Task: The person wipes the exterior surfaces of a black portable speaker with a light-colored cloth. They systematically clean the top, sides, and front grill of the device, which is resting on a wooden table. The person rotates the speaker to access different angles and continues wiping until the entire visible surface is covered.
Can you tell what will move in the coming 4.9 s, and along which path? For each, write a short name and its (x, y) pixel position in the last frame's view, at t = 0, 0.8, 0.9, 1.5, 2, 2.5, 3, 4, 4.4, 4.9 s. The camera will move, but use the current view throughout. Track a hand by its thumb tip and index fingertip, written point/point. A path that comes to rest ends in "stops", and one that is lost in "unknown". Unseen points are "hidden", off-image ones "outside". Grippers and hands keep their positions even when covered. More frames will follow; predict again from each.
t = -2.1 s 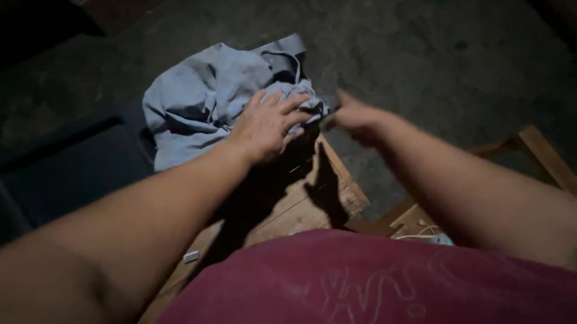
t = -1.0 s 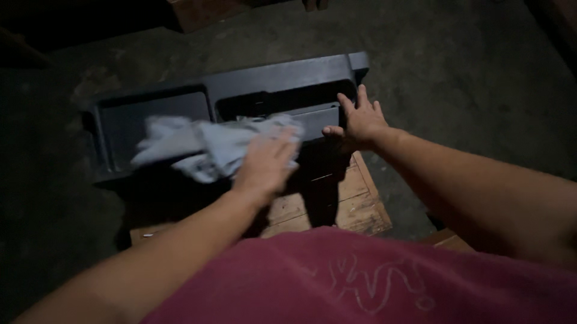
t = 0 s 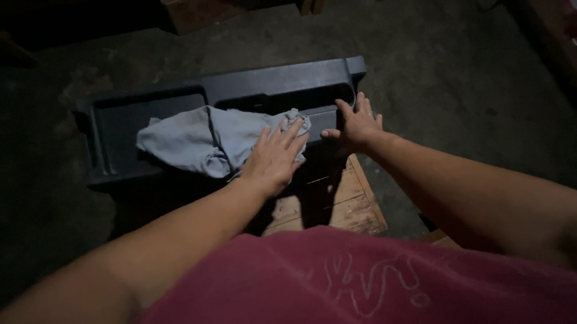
light blue cloth: (221, 142) (132, 180) (133, 185) (106, 190) (103, 184) (100, 149) (118, 163) (149, 190) (154, 185) (57, 192)
black portable speaker: (225, 133) (218, 140) (217, 144) (212, 144) (210, 143) (209, 144) (210, 141) (215, 148) (215, 145) (211, 143)
left hand: (302, 161)/(306, 133) (204, 172)/(190, 145) (213, 179)/(204, 150) (76, 111)/(52, 93) (141, 183)/(128, 154) (139, 126)/(120, 92) (171, 144)/(143, 123) (188, 175)/(200, 156) (190, 178)/(199, 156) (100, 183)/(101, 165)
right hand: (324, 147)/(338, 100) (292, 166)/(288, 122) (282, 167)/(280, 125) (281, 160)/(272, 134) (276, 160)/(269, 133) (277, 157)/(268, 132) (277, 161)/(270, 134) (278, 159)/(269, 137) (275, 162)/(269, 134) (274, 158)/(267, 132)

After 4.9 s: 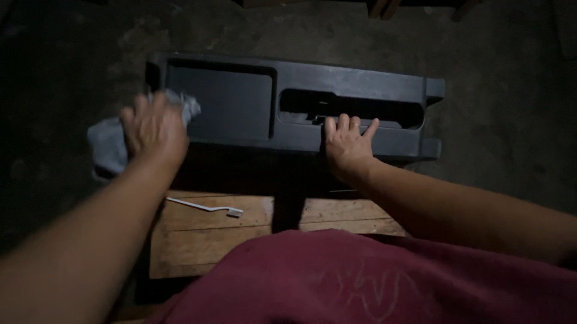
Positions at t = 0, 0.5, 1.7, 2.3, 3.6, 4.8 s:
light blue cloth: (135, 131) (133, 119) (206, 161) (178, 135) (172, 104) (254, 89)
left hand: (172, 133)/(176, 116) (172, 115)/(168, 107) (208, 135)/(220, 117) (203, 115)/(211, 75) (197, 98)/(196, 81) (286, 105)/(284, 69)
right hand: (334, 151)/(335, 125) (339, 154)/(334, 128) (337, 153)/(332, 110) (339, 134)/(334, 89) (336, 102)/(352, 67) (340, 99)/(359, 67)

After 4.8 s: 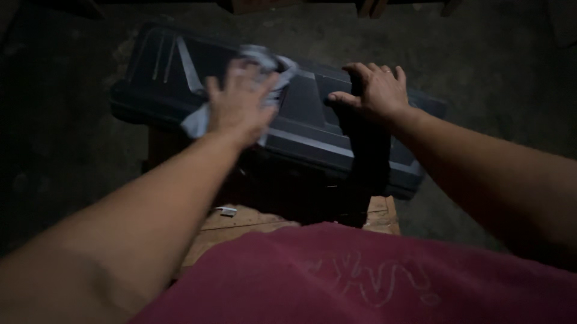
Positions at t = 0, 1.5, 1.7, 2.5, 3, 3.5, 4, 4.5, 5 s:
light blue cloth: (242, 95) (163, 116) (161, 126) (184, 94) (160, 100) (148, 119) (142, 128) (155, 128) (158, 133)
black portable speaker: (279, 121) (287, 103) (285, 105) (288, 95) (280, 94) (283, 98) (283, 107) (285, 105) (278, 106)
left hand: (275, 110)/(272, 74) (178, 58)/(132, 51) (171, 63)/(131, 70) (193, 59)/(171, 56) (161, 52)/(123, 40) (155, 70)/(121, 69) (150, 77)/(116, 78) (152, 80)/(123, 82) (153, 71)/(132, 80)
right hand: (330, 102)/(349, 70) (412, 73)/(433, 102) (412, 73)/(435, 100) (401, 80)/(422, 77) (403, 83)/(424, 79) (422, 92)/(431, 104) (416, 96)/(430, 113) (410, 72)/(430, 83) (397, 85)/(423, 86)

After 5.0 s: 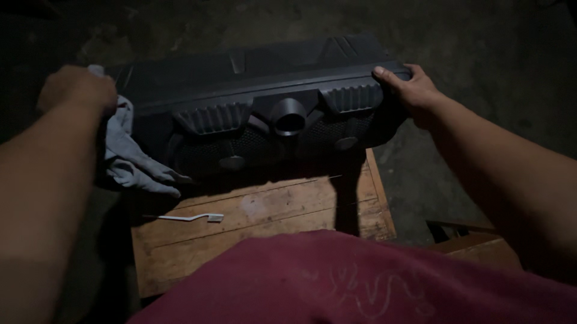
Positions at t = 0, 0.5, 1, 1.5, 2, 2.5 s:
light blue cloth: (126, 148) (251, 96) (224, 114) (284, 87) (198, 136) (120, 154)
black portable speaker: (252, 106) (238, 106) (250, 101) (235, 112) (236, 111) (241, 109)
left hand: (110, 82)/(87, 95) (335, 70)/(314, 71) (232, 91)/(205, 65) (318, 96)/(322, 59) (184, 136)/(177, 84) (95, 131)/(60, 109)
right hand: (375, 72)/(404, 69) (397, 85)/(414, 74) (395, 89)/(416, 81) (369, 93)/(394, 59) (369, 101)/(395, 67) (364, 111)/(397, 76)

